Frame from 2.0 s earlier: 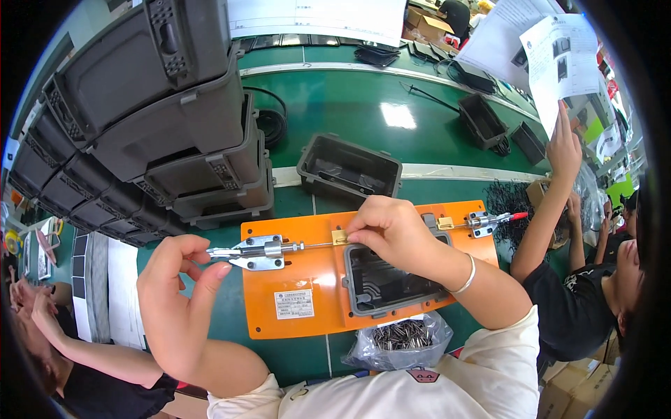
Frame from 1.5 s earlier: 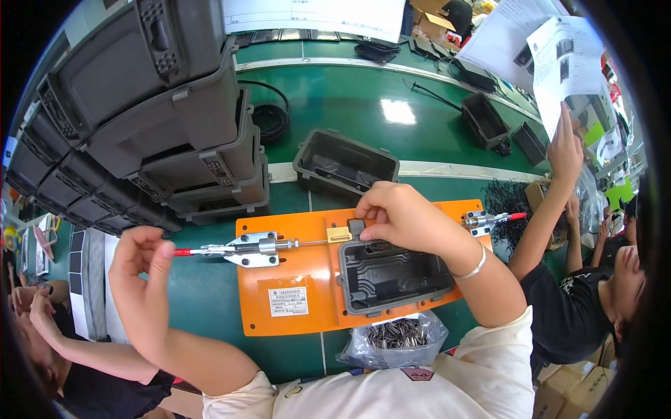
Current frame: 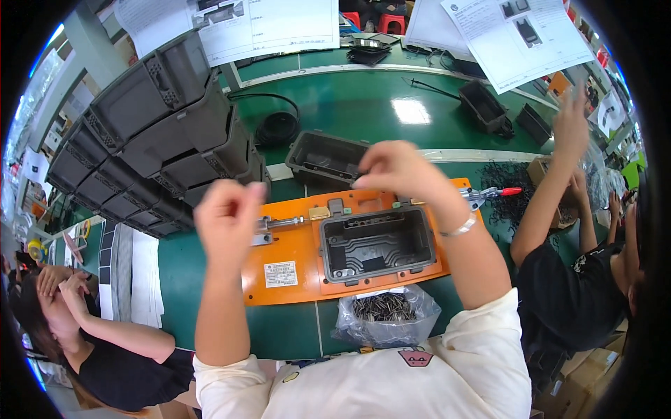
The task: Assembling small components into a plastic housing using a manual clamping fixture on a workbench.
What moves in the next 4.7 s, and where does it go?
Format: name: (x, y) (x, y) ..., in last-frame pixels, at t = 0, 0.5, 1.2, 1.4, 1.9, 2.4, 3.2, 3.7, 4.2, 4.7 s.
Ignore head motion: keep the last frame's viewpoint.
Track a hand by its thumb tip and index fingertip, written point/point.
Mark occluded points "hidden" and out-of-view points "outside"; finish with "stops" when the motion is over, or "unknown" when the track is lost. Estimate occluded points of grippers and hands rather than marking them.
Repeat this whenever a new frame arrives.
dark gray plastic housing: (377, 243) (377, 243) (377, 243) (377, 243) (377, 243) (374, 239) (386, 245) (397, 249) (387, 257) (378, 256)
red-handled toggle clamp lever: (510, 192) (505, 189) (516, 166) (512, 190) stops
left hand: (253, 186)/(242, 204) (324, 244)/(308, 242) (329, 249)/(306, 245) (326, 249)/(303, 246) (296, 231)/(286, 232) (336, 258)/(304, 249) (313, 258)/(288, 225) (321, 263)/(329, 224) (312, 271)/(307, 236) (302, 272)/(282, 243)
right hand: (369, 183)/(376, 171) (515, 168)/(518, 175) (519, 167)/(525, 163) (451, 221)/(464, 219) (448, 214)/(456, 218) (405, 223)/(430, 213) (451, 232)/(477, 225) (462, 239)/(488, 243) (461, 242)/(488, 243) (453, 239)/(481, 238)

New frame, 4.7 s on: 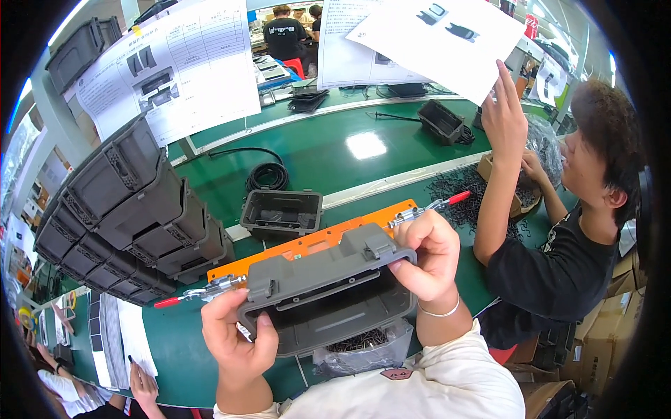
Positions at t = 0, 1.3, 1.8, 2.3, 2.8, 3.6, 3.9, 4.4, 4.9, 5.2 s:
dark gray plastic housing: (327, 291) (369, 174) (401, 144) (372, 134) stops
dark gray plastic housing: (281, 214) (281, 214) (281, 214) (281, 214) (281, 214) (281, 214) (280, 211) (282, 168) (271, 243) (308, 266)
left hand: (261, 316)/(236, 293) (288, 366)/(268, 345) outside outside (271, 416)/(297, 409) (242, 408)/(256, 401) (275, 418)/(296, 404) (320, 345)/(307, 302) (338, 311)/(269, 260) (266, 367)/(242, 269)
right hand: (389, 260)/(415, 252) (412, 177)/(414, 177) (410, 139)/(414, 146) (311, 203)/(328, 188) (555, 332)/(536, 302) (305, 248)/(309, 238) (282, 231)/(293, 221) (283, 175)/(294, 177) (293, 293)/(282, 259) (339, 368)/(330, 289)

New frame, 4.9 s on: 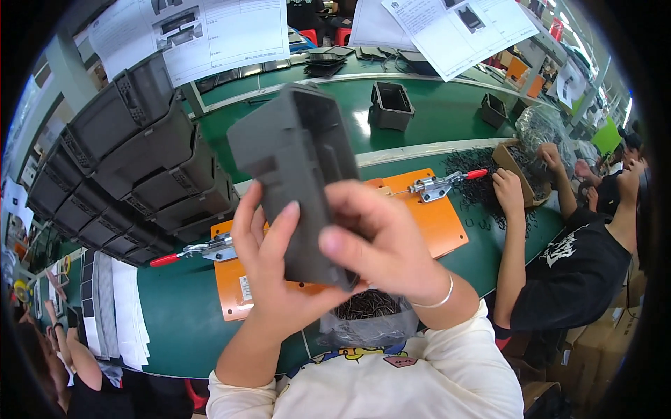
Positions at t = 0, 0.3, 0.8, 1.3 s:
dark gray plastic housing: (297, 183) (343, 208) (351, 222) (353, 220)
left hand: (357, 271)/(295, 201) (279, 332)/(257, 214) (278, 209)/(285, 188) (288, 226)/(288, 198)
right hand: (320, 240)/(306, 204) (366, 333)/(366, 235) (388, 251)/(387, 251) (388, 249)/(387, 252)

